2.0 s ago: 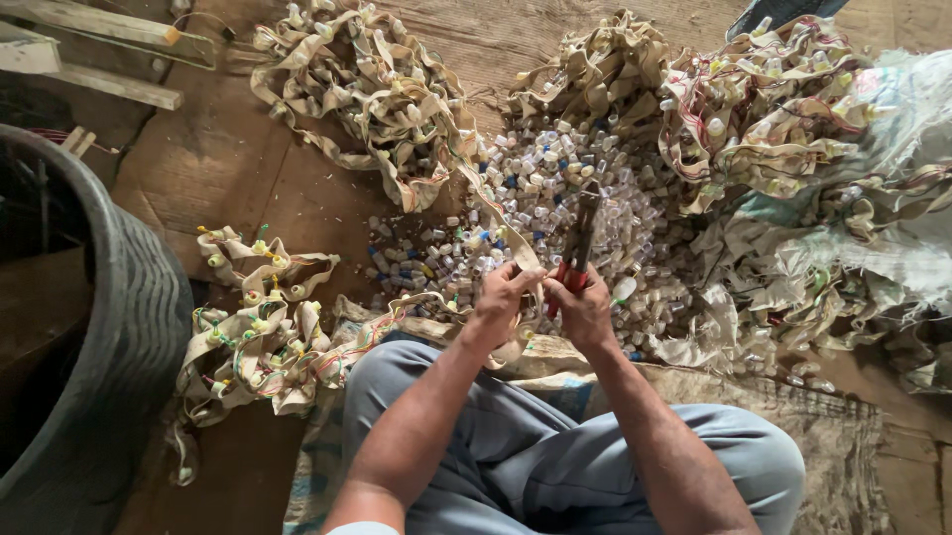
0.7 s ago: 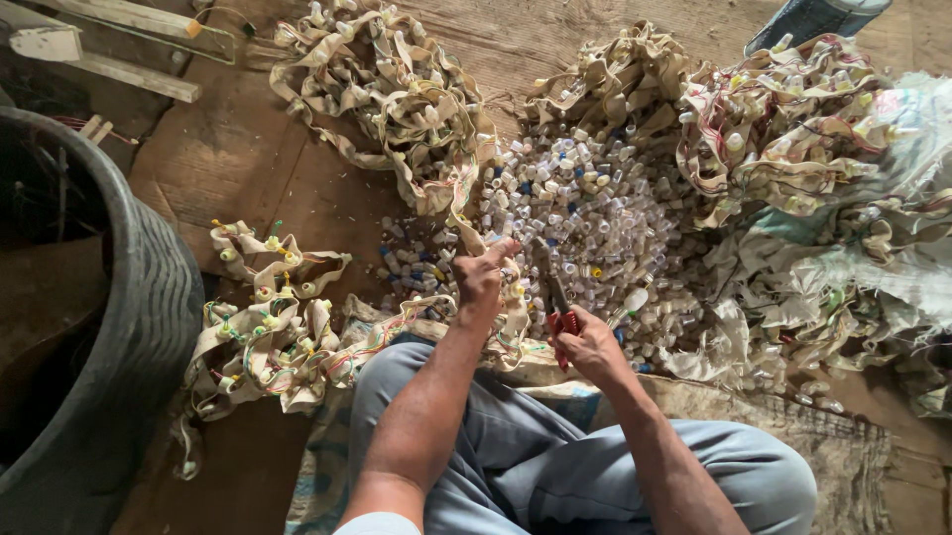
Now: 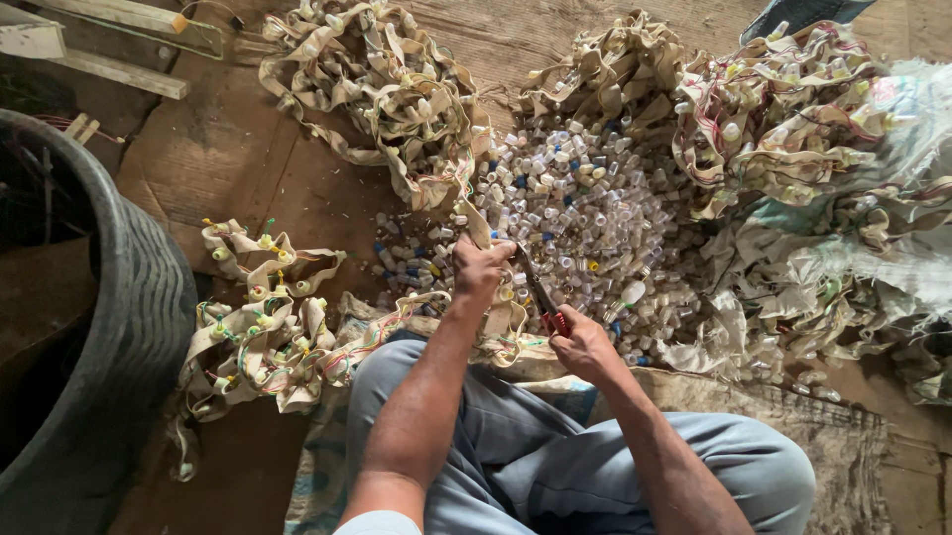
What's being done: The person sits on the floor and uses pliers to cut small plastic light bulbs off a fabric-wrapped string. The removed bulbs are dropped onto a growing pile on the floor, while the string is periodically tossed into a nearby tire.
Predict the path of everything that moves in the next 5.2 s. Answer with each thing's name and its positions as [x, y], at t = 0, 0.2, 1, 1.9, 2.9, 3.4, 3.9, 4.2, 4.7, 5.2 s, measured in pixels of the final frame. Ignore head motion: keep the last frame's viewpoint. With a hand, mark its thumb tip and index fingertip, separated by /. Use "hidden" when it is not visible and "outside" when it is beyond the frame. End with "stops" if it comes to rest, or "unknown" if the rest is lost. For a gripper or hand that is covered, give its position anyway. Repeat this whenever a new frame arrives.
red-handled pliers: [541, 297] [541, 297] [554, 288] [601, 262] [589, 290] [566, 306] [552, 322] [548, 317] [557, 314] [582, 298]
beige fabric-wrapped light string: [478, 230] [479, 231] [477, 231] [544, 270] [515, 276] [485, 250] [495, 248] [500, 245] [486, 239] [524, 259]
left hand: [511, 246]/[491, 240] [513, 244]/[496, 233] [505, 244]/[490, 239] [546, 328]/[546, 318] [548, 299]/[546, 295] [516, 265]/[506, 255] [517, 260]/[511, 258] [519, 270]/[517, 258] [520, 257]/[512, 244] [517, 288]/[522, 290]
right hand: [553, 335]/[549, 325] [542, 328]/[556, 318] [541, 309]/[544, 324] [575, 279]/[585, 284] [570, 288]/[569, 284] [567, 331]/[558, 324] [549, 347]/[550, 342] [547, 347]/[549, 341] [543, 315]/[543, 334] [564, 304]/[562, 316]

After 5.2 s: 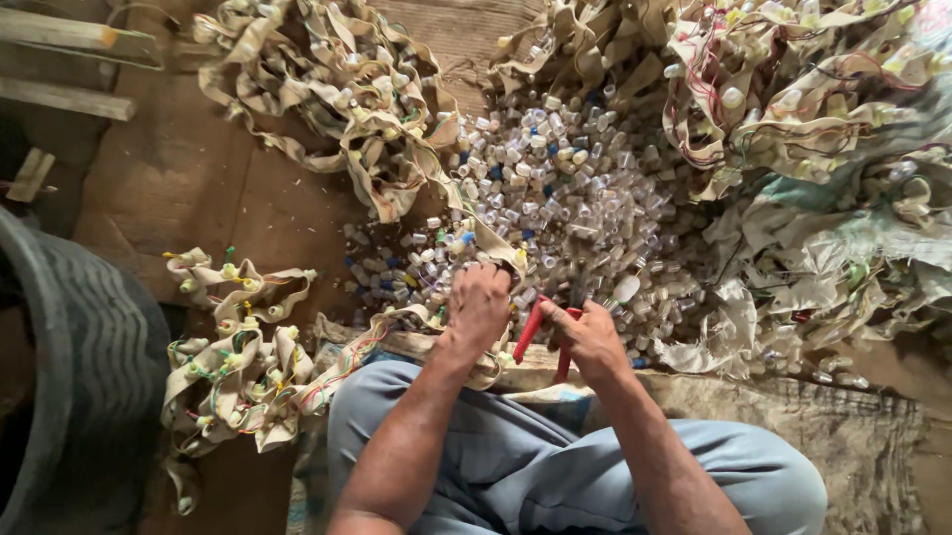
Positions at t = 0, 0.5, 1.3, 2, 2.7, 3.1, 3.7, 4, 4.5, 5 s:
red-handled pliers: [565, 297] [586, 266] [593, 270] [563, 299] [534, 309] [532, 305] [558, 305] [552, 294] [592, 272] [596, 283]
beige fabric-wrapped light string: [503, 256] [522, 272] [512, 269] [478, 233] [463, 229] [478, 230] [475, 231] [499, 242] [536, 278] [514, 266]
left hand: [497, 289]/[502, 289] [520, 319]/[519, 312] [534, 293]/[536, 296] [500, 256]/[493, 256] [477, 254]/[466, 255] [481, 267]/[480, 265] [481, 267]/[478, 267] [491, 277]/[496, 271] [526, 320]/[532, 299] [545, 291]/[522, 269]
right hand: [546, 307]/[545, 317] [555, 285]/[567, 273] [555, 291]/[560, 277] [544, 305]/[540, 322] [544, 339]/[537, 309] [539, 339]/[537, 318] [545, 314]/[541, 329] [538, 319]/[535, 320] [559, 293]/[573, 280] [556, 293]/[561, 290]

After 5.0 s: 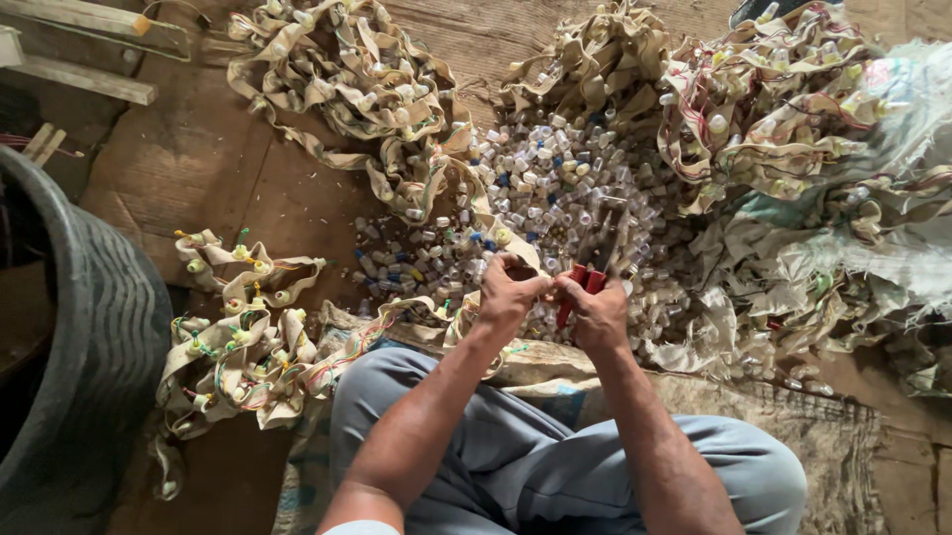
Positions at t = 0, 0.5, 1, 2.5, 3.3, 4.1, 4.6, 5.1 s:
red-handled pliers: [595, 267] [567, 276] [524, 292] [546, 300] [581, 269] [579, 270] [591, 274] [550, 296]
beige fabric-wrapped light string: [521, 253] [477, 235] [452, 227] [464, 229] [511, 238] [526, 259] [520, 249] [486, 237]
left hand: [548, 276]/[526, 256] [507, 251]/[485, 238] [484, 234]/[460, 233] [488, 237]/[470, 231] [509, 268]/[512, 267] [539, 278]/[523, 247] [535, 273]/[514, 233] [510, 254]/[472, 214]
right hand: [559, 275]/[563, 274] [553, 286]/[557, 281] [526, 325]/[527, 309] [534, 299]/[534, 306] [572, 282]/[574, 270] [552, 285]/[562, 276] [564, 275]/[578, 271] [541, 300]/[541, 296]

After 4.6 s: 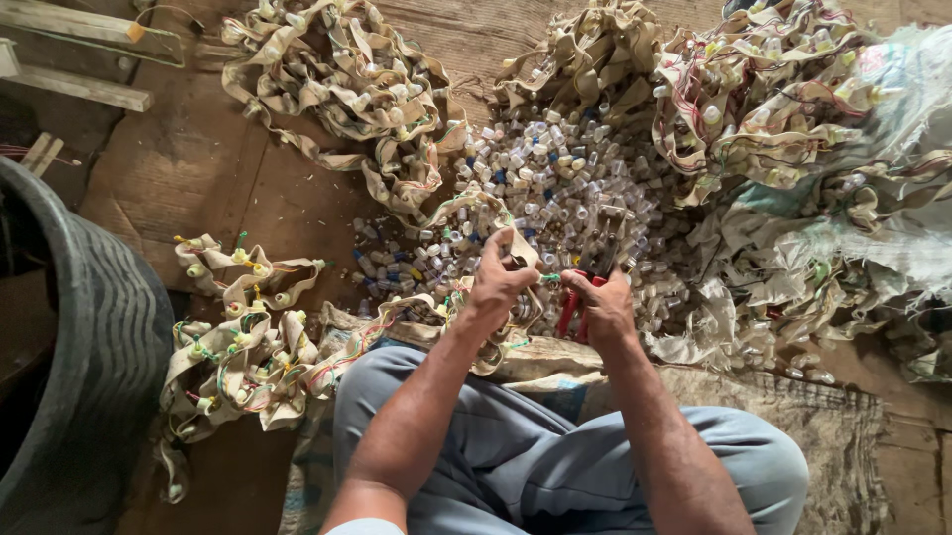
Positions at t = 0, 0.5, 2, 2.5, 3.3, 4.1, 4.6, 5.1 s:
red-handled pliers: [592, 273] [551, 297] [540, 295] [542, 297] [539, 293] [536, 291] [532, 293] [561, 299]
beige fabric-wrapped light string: [521, 250] [486, 238] [485, 231] stops
left hand: [536, 273]/[514, 233] [510, 254]/[472, 215] [507, 247]/[481, 213] [498, 254]/[493, 214] [502, 253]/[493, 215] [491, 255]/[490, 220] [489, 255]/[496, 217] [490, 242]/[492, 242]
right hand: [565, 275]/[579, 270] [542, 301]/[542, 296] [559, 345]/[544, 292] [572, 347]/[546, 288] [530, 320]/[529, 319] [547, 318]/[547, 302] [549, 327]/[543, 302] [552, 292]/[557, 312]

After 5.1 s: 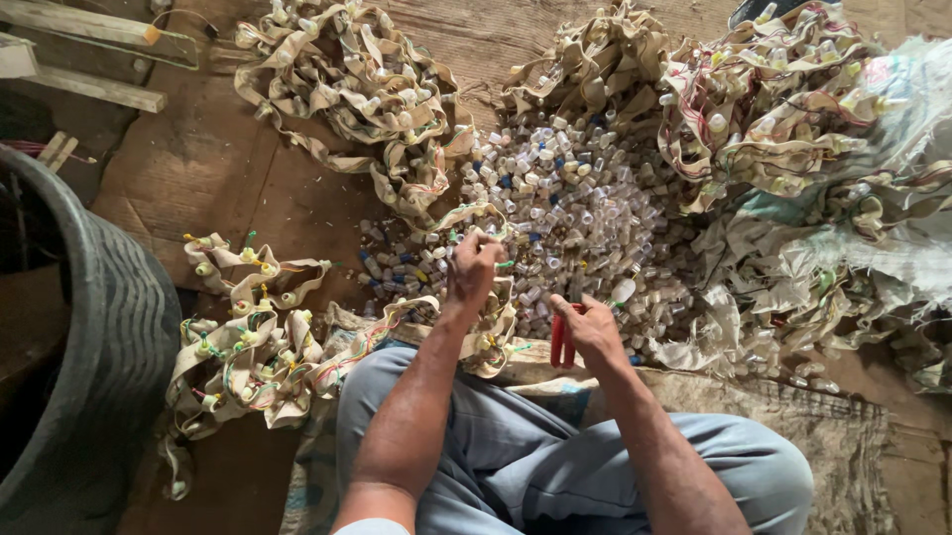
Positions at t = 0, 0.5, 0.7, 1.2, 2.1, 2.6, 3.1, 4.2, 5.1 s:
red-handled pliers: [565, 305] [568, 289] [587, 269] [605, 274] [584, 282] [564, 293] [566, 286] [535, 302] [569, 276]
beige fabric-wrapped light string: [491, 232] [508, 254] [531, 275] [548, 267] [520, 265] [478, 239] [481, 235] [486, 226] [508, 243]
left hand: [495, 248]/[498, 248] [529, 291]/[513, 295] [536, 311]/[526, 317] [567, 318]/[552, 315] [543, 283]/[529, 273] [507, 254]/[492, 248] [507, 253]/[492, 244] [498, 251]/[478, 229] [509, 263]/[515, 267]
right hand: [557, 298]/[561, 318] [559, 296]/[554, 291] [563, 281]/[572, 265] [580, 273]/[590, 265] [560, 276]/[578, 270] [552, 308]/[554, 295] [555, 299]/[554, 297] [535, 336]/[535, 307] [555, 298]/[551, 292]

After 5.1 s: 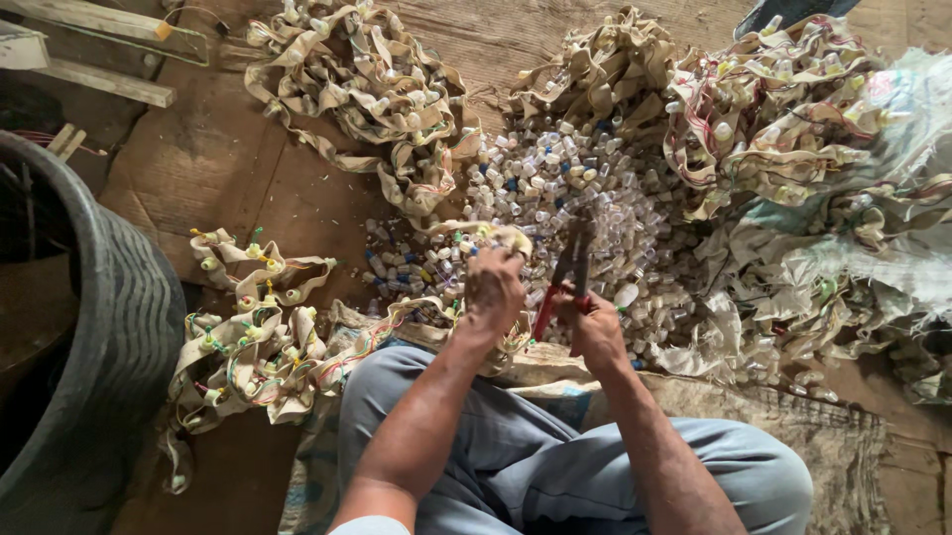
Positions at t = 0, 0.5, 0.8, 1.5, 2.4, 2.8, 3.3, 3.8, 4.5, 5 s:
red-handled pliers: [571, 275] [586, 260] [589, 259] [600, 274] [554, 281] [533, 295] [532, 294] [548, 292] [590, 274] [555, 243]
beige fabric-wrapped light string: [510, 241] [529, 274] [535, 275] [523, 265] [475, 233] [470, 232] [474, 230] [476, 233] [511, 258] [510, 260]
left hand: [511, 261]/[517, 265] [544, 313]/[544, 307] [553, 305]/[537, 305] [548, 284]/[531, 272] [509, 249]/[486, 237] [500, 239]/[476, 230] [505, 242]/[483, 236] [506, 249]/[487, 236] [518, 297]/[517, 291] [520, 297]/[517, 292]
right hand: [557, 296]/[553, 290] [551, 281]/[569, 268] [563, 277]/[580, 263] [570, 273]/[585, 274] [549, 303]/[553, 281] [533, 328]/[542, 318] [538, 330]/[539, 324] [538, 305]/[534, 316] [565, 279]/[568, 279] [528, 246]/[540, 239]

